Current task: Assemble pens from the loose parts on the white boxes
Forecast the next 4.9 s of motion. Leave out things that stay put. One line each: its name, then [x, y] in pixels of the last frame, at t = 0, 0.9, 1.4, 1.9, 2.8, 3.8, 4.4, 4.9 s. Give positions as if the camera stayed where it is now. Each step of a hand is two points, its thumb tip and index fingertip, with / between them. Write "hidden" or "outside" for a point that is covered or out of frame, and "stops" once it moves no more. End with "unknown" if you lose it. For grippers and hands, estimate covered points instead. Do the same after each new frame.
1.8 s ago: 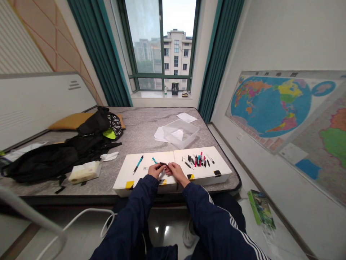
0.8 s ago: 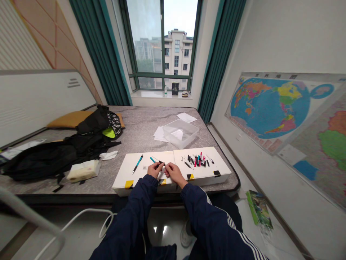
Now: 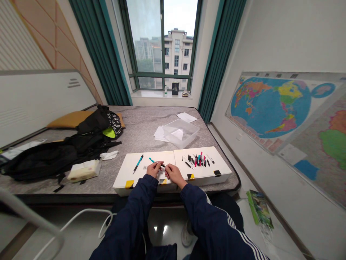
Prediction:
black pen grip section: [163, 166] [164, 166] [163, 166] [164, 167] [159, 167] [166, 163] [169, 162] [168, 165]
thin pen ink refill: [158, 162] [158, 161] [157, 161] [158, 161] [160, 160] [163, 159] [167, 156] [163, 161]
left hand: [161, 162]/[163, 163] [162, 163]/[163, 162] [163, 163]/[163, 163] [163, 163]/[163, 167] [164, 164]/[164, 163] [163, 163]/[165, 161] [158, 163]/[160, 163] [149, 167]/[154, 167]
right hand: [165, 167]/[166, 172] [165, 168]/[165, 171] [165, 167]/[164, 170] [165, 169]/[165, 170] [196, 153]/[194, 154] [164, 166]/[164, 159] [167, 164]/[167, 159] [166, 168]/[164, 164]

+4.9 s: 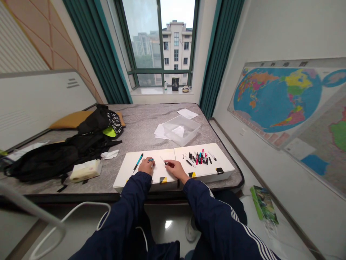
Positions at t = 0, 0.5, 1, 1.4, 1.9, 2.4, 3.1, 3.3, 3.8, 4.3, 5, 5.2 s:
teal pen barrel: [151, 160] [153, 159] [157, 160] [161, 163] [161, 164] [163, 165] [161, 165] [161, 164] [160, 164] [165, 163] [170, 160] [170, 160]
left hand: [150, 166]/[154, 166] [152, 163]/[154, 163] [154, 163]/[155, 165] [156, 164]/[158, 165] [158, 166]/[160, 167] [157, 167]/[162, 163] [156, 167]/[161, 163] [156, 166]/[160, 162] stops

